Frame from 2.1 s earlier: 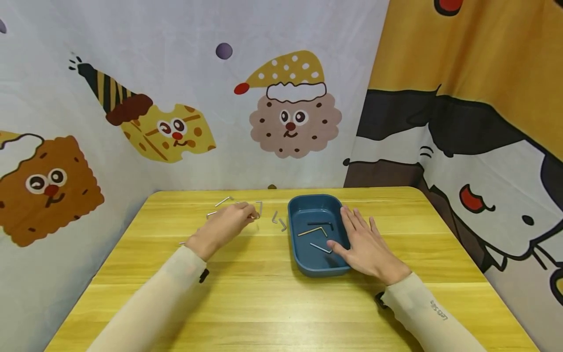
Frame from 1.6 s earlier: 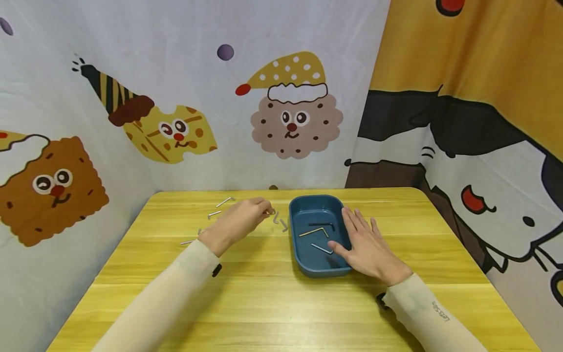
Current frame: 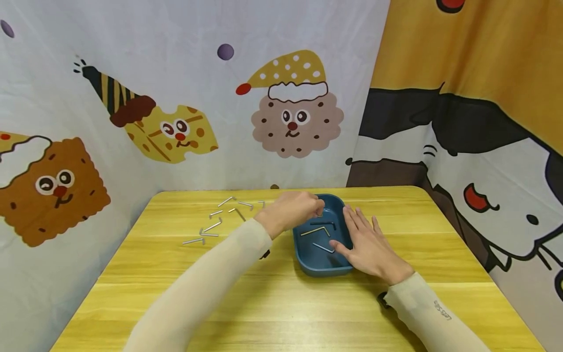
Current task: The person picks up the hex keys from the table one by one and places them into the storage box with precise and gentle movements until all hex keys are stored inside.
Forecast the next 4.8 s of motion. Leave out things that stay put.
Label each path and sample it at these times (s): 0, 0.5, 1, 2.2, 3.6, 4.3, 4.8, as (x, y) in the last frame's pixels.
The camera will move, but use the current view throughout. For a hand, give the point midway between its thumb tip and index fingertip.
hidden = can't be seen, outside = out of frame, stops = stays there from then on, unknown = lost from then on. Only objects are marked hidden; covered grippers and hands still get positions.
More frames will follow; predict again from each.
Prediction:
left hand: (320, 217) (332, 222) (333, 225) (314, 222) (237, 229) (207, 237) (202, 241)

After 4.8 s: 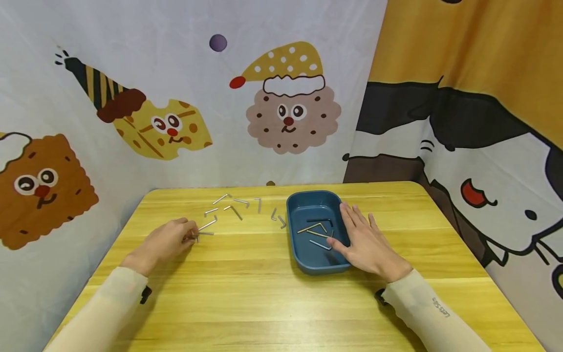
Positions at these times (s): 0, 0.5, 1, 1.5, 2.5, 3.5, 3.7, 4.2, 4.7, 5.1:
silver hex key: (192, 238) (195, 237) (199, 237) (204, 236) (245, 224) (291, 208) (298, 207) (317, 202) (321, 206) (319, 209)
left hand: (196, 241) (197, 241) (199, 240) (203, 238) (243, 226) (292, 208) (300, 207) (321, 204) (323, 206) (322, 213)

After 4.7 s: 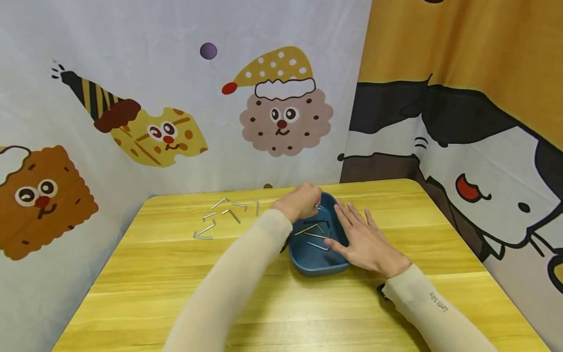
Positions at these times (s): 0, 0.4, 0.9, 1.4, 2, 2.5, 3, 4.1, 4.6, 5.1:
silver hex key: (317, 206) (314, 210) (311, 214) (308, 218) stops
silver hex key: hidden hidden hidden hidden hidden (270, 217) hidden (267, 218) (264, 210) (273, 198)
left hand: (319, 207) (318, 213) (319, 213) (305, 209) (281, 212) (272, 214) (269, 216) (262, 221) (261, 213) (271, 200)

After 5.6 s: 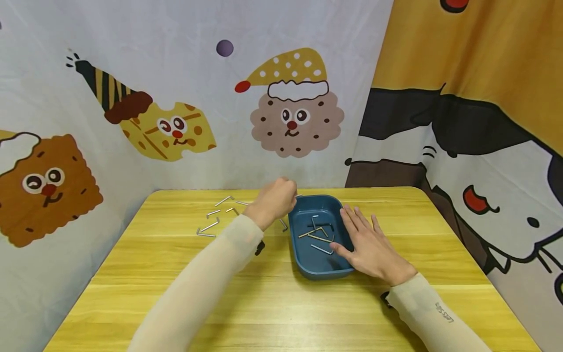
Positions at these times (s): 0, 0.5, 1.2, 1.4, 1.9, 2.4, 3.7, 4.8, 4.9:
silver hex key: (298, 197) (312, 197) (319, 214) (321, 219) (326, 231) stops
left hand: (296, 199) (307, 202) (328, 212) (330, 215) (336, 216) (319, 215) (239, 227) (211, 238) (211, 239)

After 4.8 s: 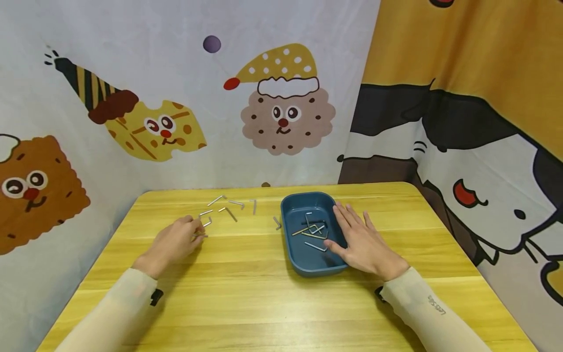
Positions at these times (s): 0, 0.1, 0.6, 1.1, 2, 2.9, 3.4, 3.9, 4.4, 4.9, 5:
silver hex key: (202, 237) (202, 236) (202, 236) (202, 238) (201, 233) hidden hidden (242, 218) (270, 213) (284, 212) (286, 211)
left hand: (204, 239) (203, 240) (200, 240) (200, 240) (200, 235) (212, 228) (224, 226) (243, 222) (269, 216) (282, 214) (284, 214)

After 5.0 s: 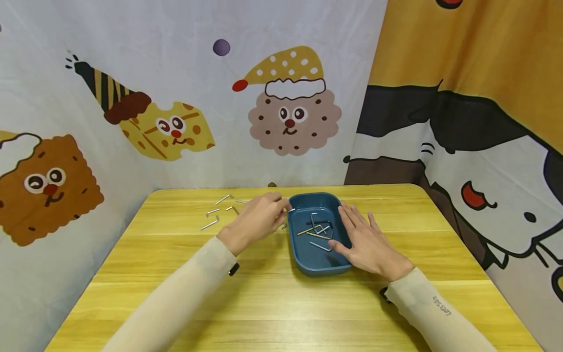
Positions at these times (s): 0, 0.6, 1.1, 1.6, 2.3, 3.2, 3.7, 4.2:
silver hex key: (291, 210) (300, 209) (311, 207) (319, 211) (327, 227) (317, 238) stops
left hand: (289, 213) (300, 211) (311, 209) (319, 212) (325, 232) (306, 213) (285, 212) (286, 222)

